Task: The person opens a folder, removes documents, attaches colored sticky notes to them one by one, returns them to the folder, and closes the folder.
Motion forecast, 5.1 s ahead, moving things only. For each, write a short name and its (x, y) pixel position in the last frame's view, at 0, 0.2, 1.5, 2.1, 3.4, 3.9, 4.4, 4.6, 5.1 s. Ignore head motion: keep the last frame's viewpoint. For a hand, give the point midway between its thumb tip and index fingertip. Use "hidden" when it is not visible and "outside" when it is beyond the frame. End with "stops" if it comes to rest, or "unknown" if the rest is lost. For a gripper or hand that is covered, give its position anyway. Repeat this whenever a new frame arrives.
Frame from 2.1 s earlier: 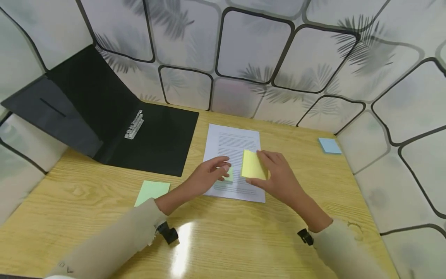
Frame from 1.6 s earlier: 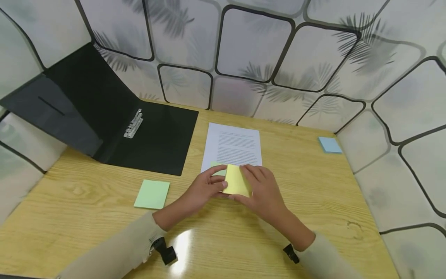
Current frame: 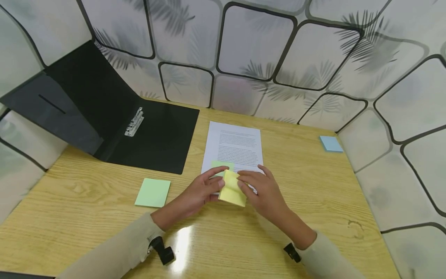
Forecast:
yellow sticky note pad: (232, 191) (230, 193) (227, 195) (226, 191) (115, 185) (119, 184) stops
single yellow sticky note: (233, 178) (233, 179) (243, 181) (249, 174) (262, 169) (258, 172) (246, 174) (241, 169) (243, 170)
left hand: (227, 175) (227, 178) (224, 179) (221, 177) (106, 172) (139, 167) (232, 168) (235, 165) (236, 159)
right hand: (238, 182) (237, 181) (249, 175) (258, 167) (270, 163) (267, 167) (252, 171) (245, 176) (251, 164)

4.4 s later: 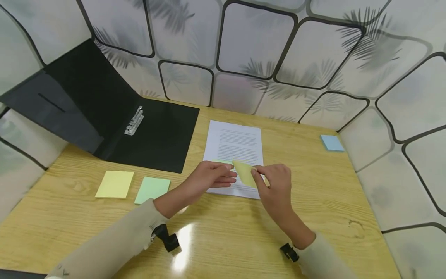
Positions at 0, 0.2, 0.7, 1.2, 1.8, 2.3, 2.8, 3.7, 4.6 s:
single yellow sticky note: (246, 174) (241, 168) (243, 169) (247, 153) stops
left hand: (232, 167) (235, 165) (236, 158) (239, 142) (236, 142) (236, 143) (236, 144) (234, 142) (242, 190)
right hand: (252, 170) (245, 175) (251, 164) (255, 144) (253, 145) (254, 146) (255, 147) (257, 146) (260, 147)

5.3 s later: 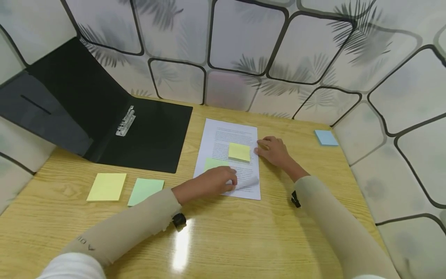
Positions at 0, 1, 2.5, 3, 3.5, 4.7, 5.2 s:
printed white paper sheet: (226, 157) (226, 156) (226, 155) (222, 150) (221, 151) (177, 128) (170, 127)
left hand: (235, 188) (229, 185) (202, 168) (223, 163) (230, 170) (139, 115) (128, 117)
right hand: (256, 145) (258, 148) (253, 150) (244, 148) (246, 146) (250, 160) unknown

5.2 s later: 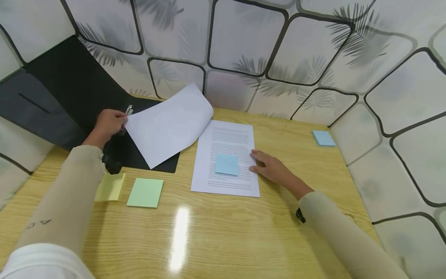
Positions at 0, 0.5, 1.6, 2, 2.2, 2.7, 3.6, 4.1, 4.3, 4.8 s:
printed white paper sheet: (169, 127) (161, 124) stops
blue sticky note pad: (323, 138) (323, 138) (323, 138) (323, 138) (323, 138) (322, 137) (321, 138) (294, 132) (276, 137) (236, 162)
left hand: (127, 117) (117, 113) (191, 139) (207, 175) (206, 178) (205, 175) (204, 174) (207, 177) (214, 174) (227, 158)

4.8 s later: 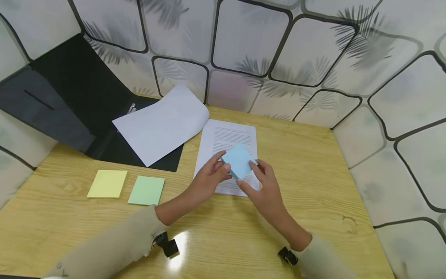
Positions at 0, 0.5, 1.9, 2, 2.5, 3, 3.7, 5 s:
blue sticky note pad: (239, 161) (229, 166) (225, 179) (225, 181) (225, 183) (226, 186) (224, 184) (216, 180)
single blue sticky note: hidden hidden hidden (230, 173) (231, 174) (232, 173) (240, 168) (252, 156)
left hand: (229, 157) (219, 159) (220, 160) (221, 162) (223, 167) (223, 170) (220, 169) (210, 167)
right hand: (244, 171) (236, 182) (237, 183) (239, 182) (237, 182) (238, 177) (246, 165) (257, 157)

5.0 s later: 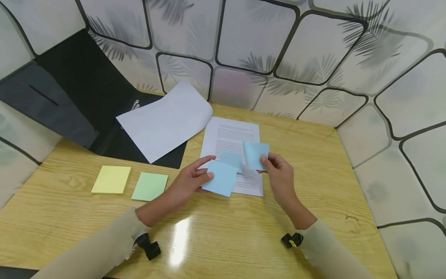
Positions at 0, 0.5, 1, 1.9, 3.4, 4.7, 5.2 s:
blue sticky note pad: (220, 178) (159, 167) (70, 170) (72, 178) stops
single blue sticky note: (256, 155) (255, 157) (256, 155) (257, 157) (240, 160) (245, 146) (245, 144)
left hand: (214, 165) (147, 154) (55, 159) (100, 153) (231, 151) (236, 135) (237, 133)
right hand: (260, 156) (260, 157) (261, 155) (262, 157) (244, 169) (256, 138) (256, 136)

